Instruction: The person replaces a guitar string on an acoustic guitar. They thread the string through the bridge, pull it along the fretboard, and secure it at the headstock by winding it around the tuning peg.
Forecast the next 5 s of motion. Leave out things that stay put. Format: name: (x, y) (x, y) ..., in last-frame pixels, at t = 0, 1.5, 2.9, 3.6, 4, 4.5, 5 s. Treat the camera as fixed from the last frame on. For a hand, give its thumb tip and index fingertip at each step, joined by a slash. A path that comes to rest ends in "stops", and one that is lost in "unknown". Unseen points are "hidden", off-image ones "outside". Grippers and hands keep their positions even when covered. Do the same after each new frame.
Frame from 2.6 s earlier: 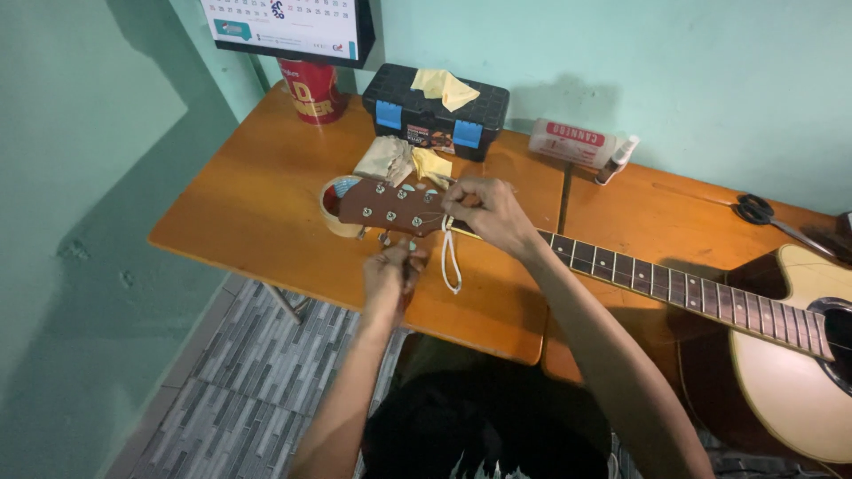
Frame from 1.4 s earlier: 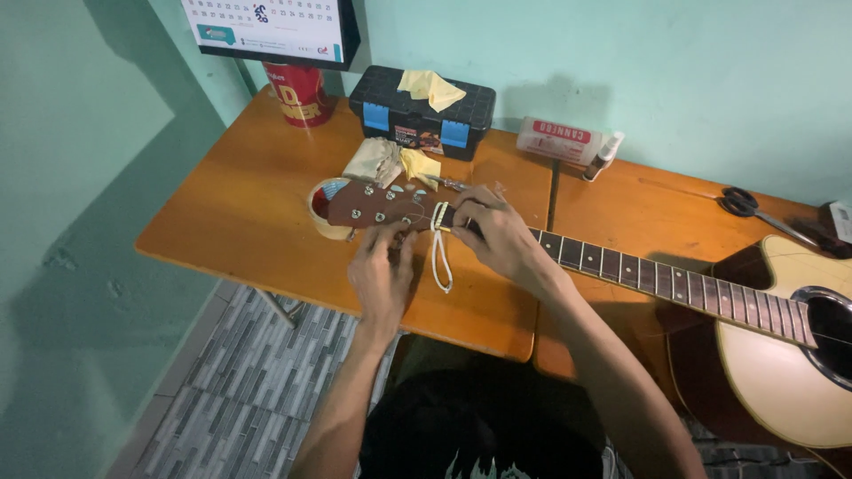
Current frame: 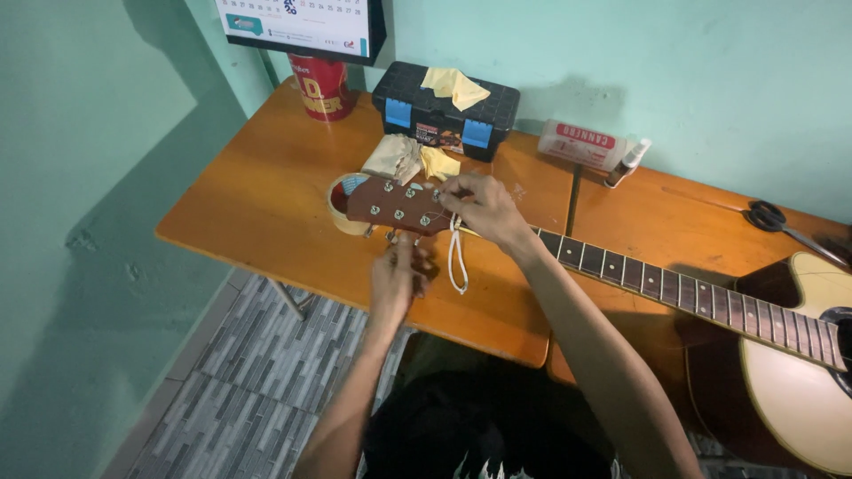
left hand: (406, 236)/(426, 258) (414, 242)/(424, 248) (413, 239)/(421, 247) (412, 238)/(426, 252) (421, 234)/(422, 259) (427, 240)/(422, 253) (418, 237)/(427, 258)

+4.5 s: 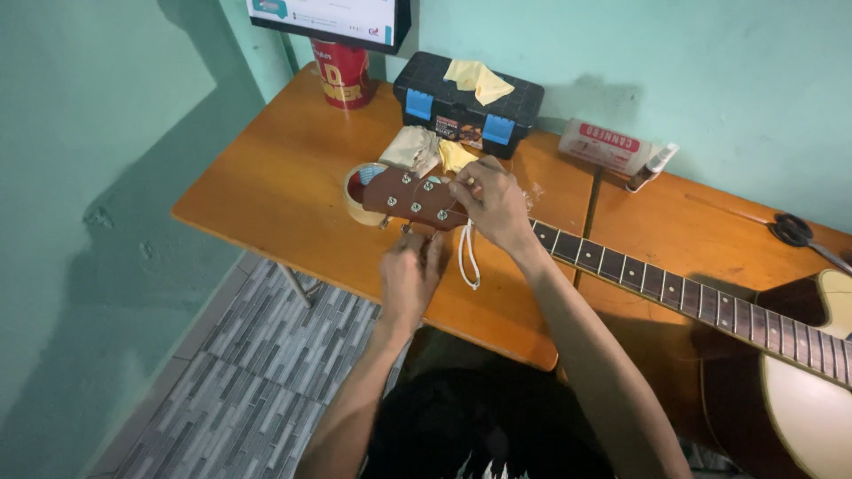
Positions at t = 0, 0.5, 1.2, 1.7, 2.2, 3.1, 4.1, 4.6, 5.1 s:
left hand: (442, 237)/(436, 249) (434, 233)/(441, 255) (407, 178)/(403, 187) (437, 203)/(443, 197) (440, 206)/(439, 201) (434, 203)/(438, 195) (436, 212)/(438, 209) (440, 208)/(443, 209) (445, 213)/(442, 210)
right hand: (451, 187)/(457, 186) (453, 188)/(456, 185) (454, 184)/(453, 180) (421, 241)/(433, 237) (451, 227)/(458, 219) (458, 206)/(454, 194) (447, 199)/(447, 192) (452, 213)/(458, 206) (452, 212)/(459, 206)

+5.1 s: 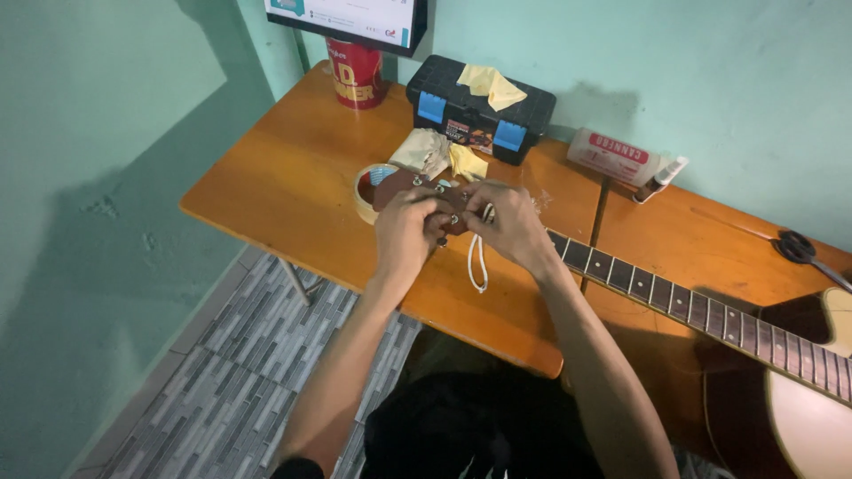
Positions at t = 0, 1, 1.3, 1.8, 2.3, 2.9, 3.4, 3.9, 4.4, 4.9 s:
left hand: (454, 218)/(450, 215) (437, 242)/(449, 258) (440, 235)/(449, 258) (438, 237)/(446, 255) (453, 244)/(445, 248) (452, 242)/(443, 255) (450, 241)/(442, 248) (455, 240)/(445, 256) (437, 227)/(438, 221) (450, 246)/(441, 252)
right hand: (461, 217)/(468, 212) (464, 221)/(468, 215) (462, 222)/(467, 215) (461, 221)/(466, 216) (448, 208)/(453, 207) (447, 205)/(450, 207) (460, 220)/(463, 214) (462, 219)/(467, 215) (467, 214)/(471, 213) (469, 214)/(474, 215)

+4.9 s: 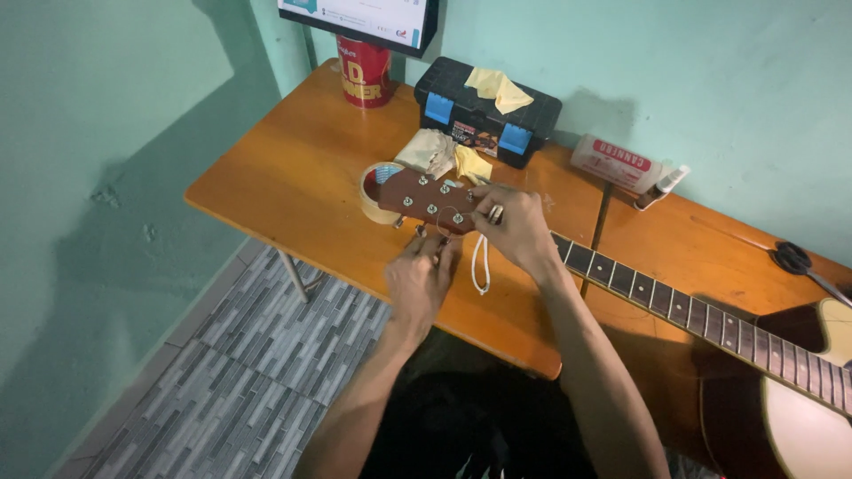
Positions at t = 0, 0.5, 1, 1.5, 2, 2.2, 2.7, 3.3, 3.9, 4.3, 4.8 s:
thin metal guitar string: (450, 210) (450, 210) (452, 213) (450, 216) (451, 216) (459, 218) stops
left hand: (455, 244)/(446, 249) (439, 237)/(451, 249) (445, 239)/(450, 251) (454, 237)/(453, 250) (463, 245)/(453, 256) (455, 239)/(455, 260) (452, 239)/(456, 252) (440, 232)/(453, 250) (460, 242)/(455, 243) (464, 234)/(443, 241) (458, 246)/(440, 253)
right hand: (476, 213)/(480, 214) (477, 218)/(480, 211) (475, 217)/(470, 215) (477, 218)/(469, 216) (478, 226)/(471, 213) (499, 237)/(491, 219) (515, 234)/(504, 223) (502, 242)/(510, 198) (508, 239)/(481, 209) (502, 241)/(496, 217) (510, 241)/(480, 217)

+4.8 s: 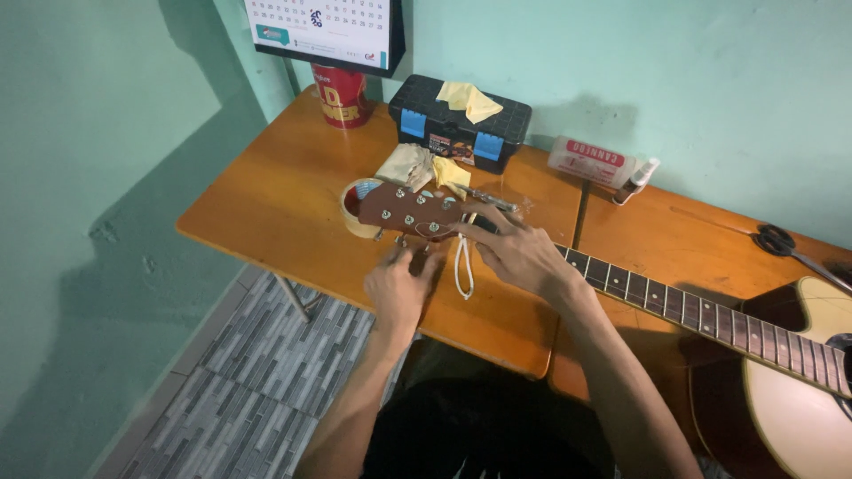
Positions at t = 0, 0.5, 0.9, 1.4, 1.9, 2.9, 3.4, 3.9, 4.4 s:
left hand: (437, 254)/(421, 263) (422, 249)/(423, 257) (424, 247)/(428, 269) (433, 249)/(424, 274) (420, 245)/(434, 268) (420, 251)/(424, 270) (421, 242)/(428, 260) (421, 250)/(422, 258) (417, 243)/(427, 261)

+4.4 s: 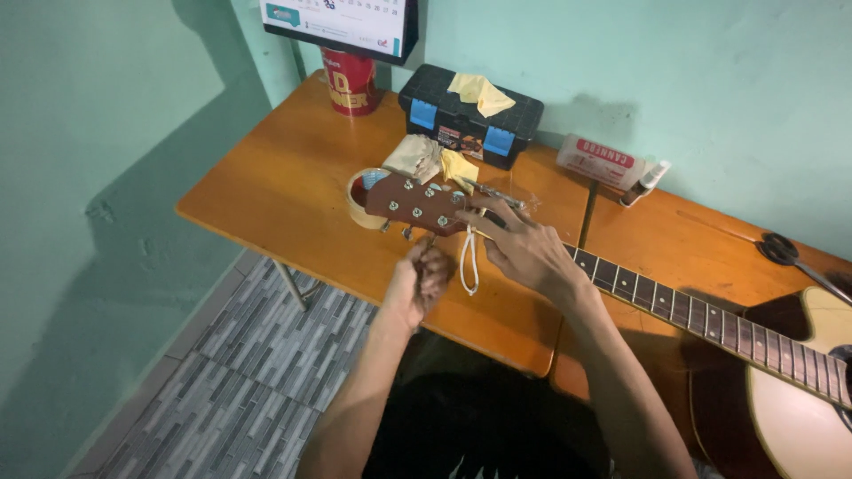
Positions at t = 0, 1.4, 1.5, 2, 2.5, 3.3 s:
right hand: (490, 243)/(459, 214) (499, 243)/(507, 234) (494, 247)/(501, 232) (491, 244)/(495, 229) (492, 244)/(494, 228) (484, 236)/(458, 224)

